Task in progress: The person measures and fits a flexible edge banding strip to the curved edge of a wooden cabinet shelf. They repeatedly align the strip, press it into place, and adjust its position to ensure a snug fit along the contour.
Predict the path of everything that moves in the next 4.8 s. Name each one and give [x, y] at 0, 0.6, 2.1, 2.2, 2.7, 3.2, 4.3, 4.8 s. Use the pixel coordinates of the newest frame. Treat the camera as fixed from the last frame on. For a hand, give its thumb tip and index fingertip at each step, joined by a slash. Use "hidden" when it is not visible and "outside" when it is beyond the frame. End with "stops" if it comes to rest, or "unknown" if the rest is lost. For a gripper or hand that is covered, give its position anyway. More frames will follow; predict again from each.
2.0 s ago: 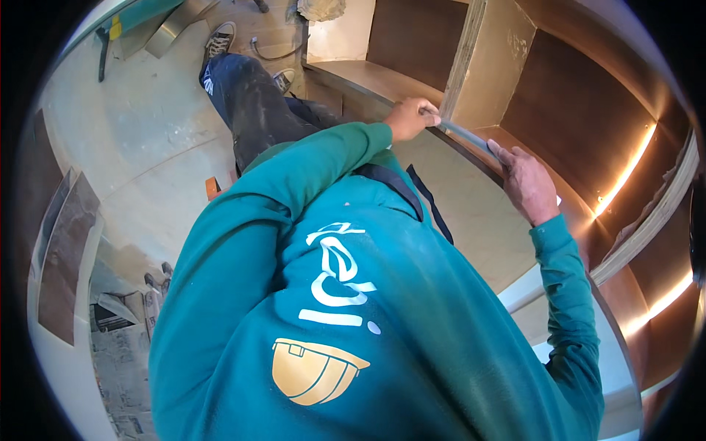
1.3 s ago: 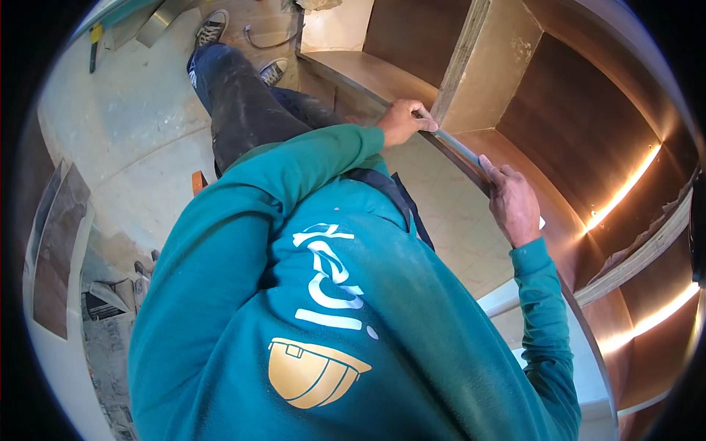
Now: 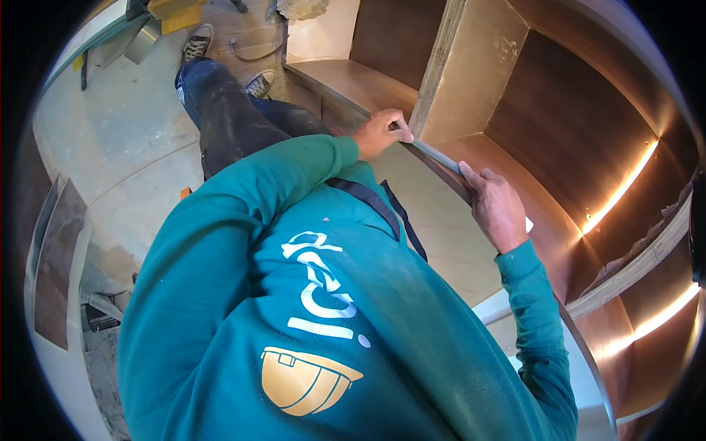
flat metal file with a white-ended handle: [459, 170] [455, 159] [466, 127] [477, 130] [418, 208] [402, 217] [424, 205] [426, 189]
left hand: [413, 138]/[406, 133] [407, 125]/[399, 122] [415, 145]/[400, 124] [414, 139]/[400, 122] [392, 112]/[377, 96] [393, 125]/[402, 120] [389, 115]/[395, 118] [387, 119]/[393, 118]
right hand: [480, 190]/[467, 167] [475, 181]/[462, 153] [478, 150]/[474, 121] [488, 155]/[490, 127] [416, 231]/[429, 206] [397, 240]/[409, 214] [412, 230]/[427, 204] [416, 222]/[424, 194]

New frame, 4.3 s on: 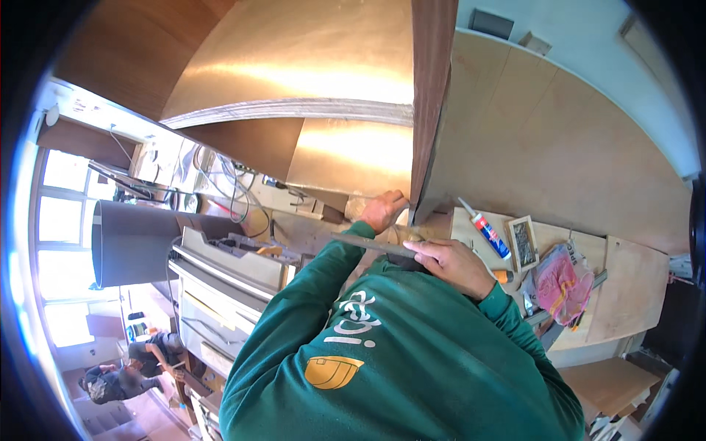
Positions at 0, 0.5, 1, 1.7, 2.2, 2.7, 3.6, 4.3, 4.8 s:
flat metal file with a white-ended handle: [397, 250] [387, 246] [392, 250] [427, 273] [421, 268] [412, 221] [433, 170] [435, 170] [429, 178]
left hand: [403, 209]/[407, 203] [409, 208]/[409, 203] [424, 228]/[421, 211] [443, 239]/[424, 207] [433, 235]/[420, 212] [409, 236]/[418, 227] [427, 195]/[427, 192] [427, 192]/[428, 195] [420, 198]/[420, 199]
right hand: [420, 258]/[408, 241] [411, 257]/[402, 240] [413, 262]/[407, 246] [444, 286]/[440, 269] [439, 277]/[436, 265] [441, 228]/[429, 211] [422, 175]/[418, 172] [426, 174]/[420, 170] [423, 185]/[418, 181]

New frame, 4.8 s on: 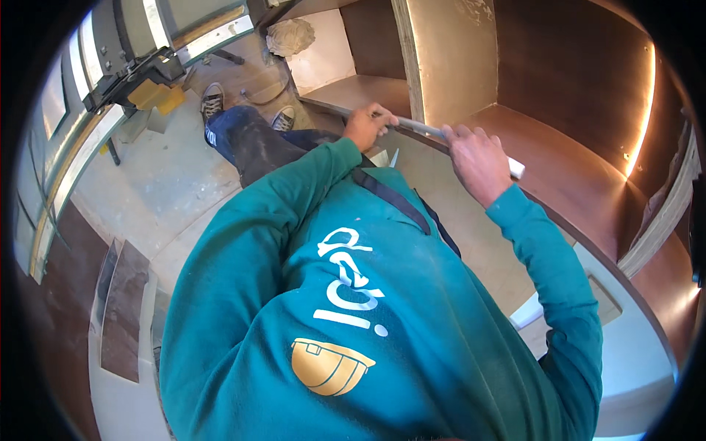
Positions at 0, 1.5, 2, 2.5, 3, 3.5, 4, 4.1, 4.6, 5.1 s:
flat metal file with a white-ended handle: [446, 136] [425, 76] [454, 109] [422, 31] [433, 125] [425, 141] [427, 127] [420, 116] [406, 64] [374, 38]
left hand: [395, 119]/[391, 119] [378, 57]/[365, 49] [405, 85]/[394, 78] [372, 12]/[357, 4] [420, 83]/[391, 76] [374, 32]/[361, 39] [372, 27]/[362, 32] [361, 10]/[354, 18] [410, 76]/[408, 91] [381, 53]/[379, 59]
right hand: [459, 147]/[456, 137] [439, 93]/[437, 86] [470, 120]/[468, 116] [440, 44]/[438, 39] [450, 163]/[449, 138] [434, 181]/[433, 162] [426, 168]/[424, 155] [419, 161]/[418, 152] [397, 107]/[403, 96] [413, 117]/[428, 95]

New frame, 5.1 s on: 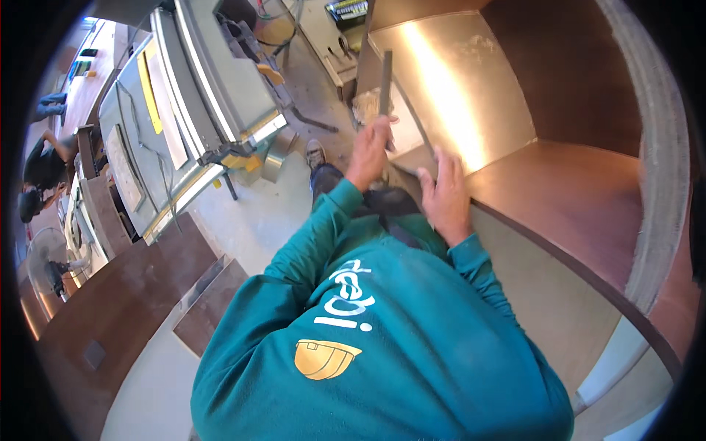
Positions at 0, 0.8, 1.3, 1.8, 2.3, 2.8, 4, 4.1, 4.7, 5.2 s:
flat metal file with a white-ended handle: [384, 110] [356, 128] [350, 174] [354, 170] [354, 171] [409, 165] [407, 117] [409, 118] [407, 114] [406, 103]
left hand: [387, 122]/[398, 125] [357, 141]/[355, 145] [349, 185]/[338, 186] [359, 177]/[358, 179] [354, 176]/[364, 175] [411, 175]/[414, 157] [409, 84]/[374, 54] [409, 83]/[378, 44] [410, 66]/[404, 62] [401, 54]/[399, 48]
right hand: [426, 170]/[437, 148] [414, 294]/[422, 293] [313, 301]/[323, 295] [394, 273]/[410, 267] [414, 253]/[426, 242] [396, 174]/[394, 167] [402, 133]/[407, 137] [402, 133]/[408, 137] [401, 125]/[405, 132] [400, 116]/[405, 122]

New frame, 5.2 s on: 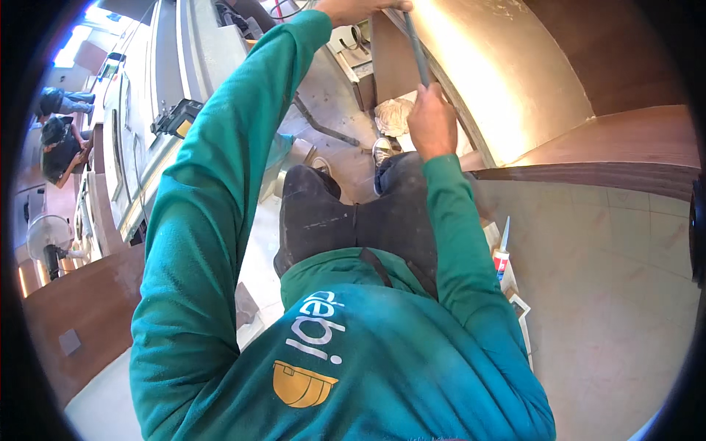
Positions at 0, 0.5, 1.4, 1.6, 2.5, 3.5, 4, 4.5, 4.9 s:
flat metal file with a white-ended handle: [424, 71] [419, 86] [409, 72] [419, 77] [407, 56] [404, 59] [399, 47] [394, 34] [390, 41]
left hand: [405, 6]/[403, 3] [410, 15]/[409, 16] outside/[391, 1] outside/[405, 0] outside outside outside outside outside
right hand: [418, 91]/[425, 102] [411, 104]/[418, 111] [406, 88]/[410, 103] [414, 95]/[416, 109] [401, 71]/[406, 85] [400, 74]/[407, 88] [395, 59]/[402, 72] [388, 42]/[396, 47] [387, 61]/[392, 70]

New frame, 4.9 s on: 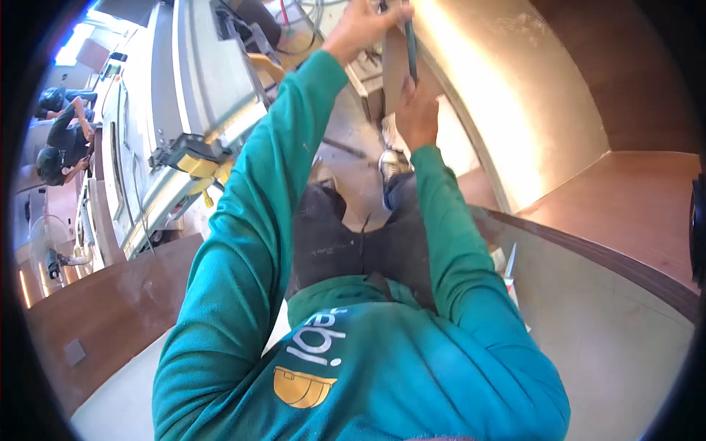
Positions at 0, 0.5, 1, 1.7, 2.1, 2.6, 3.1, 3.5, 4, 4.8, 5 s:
flat metal file with a white-ended handle: [413, 64] [415, 51] [419, 61] [411, 62] [409, 54] [413, 45] [406, 59] [410, 45] [406, 54] [405, 38] [403, 42]
left hand: [417, 6]/outside outside [417, 12]/outside [421, 22]/outside [417, 19]/outside [419, 18]/outside [414, 27]/outside [414, 20]/outside [410, 23]/[395, 1] [408, 9]/outside [407, 24]/[395, 0]
right hand: [407, 83]/[411, 92] [408, 66]/[414, 66] [408, 80]/[414, 79] [402, 83]/[403, 86] [403, 84]/[404, 83] [401, 60]/[406, 53] [398, 72]/[401, 68] [401, 58]/[409, 51] [396, 68]/[402, 62] [391, 45]/[394, 41] [391, 52]/[393, 47]

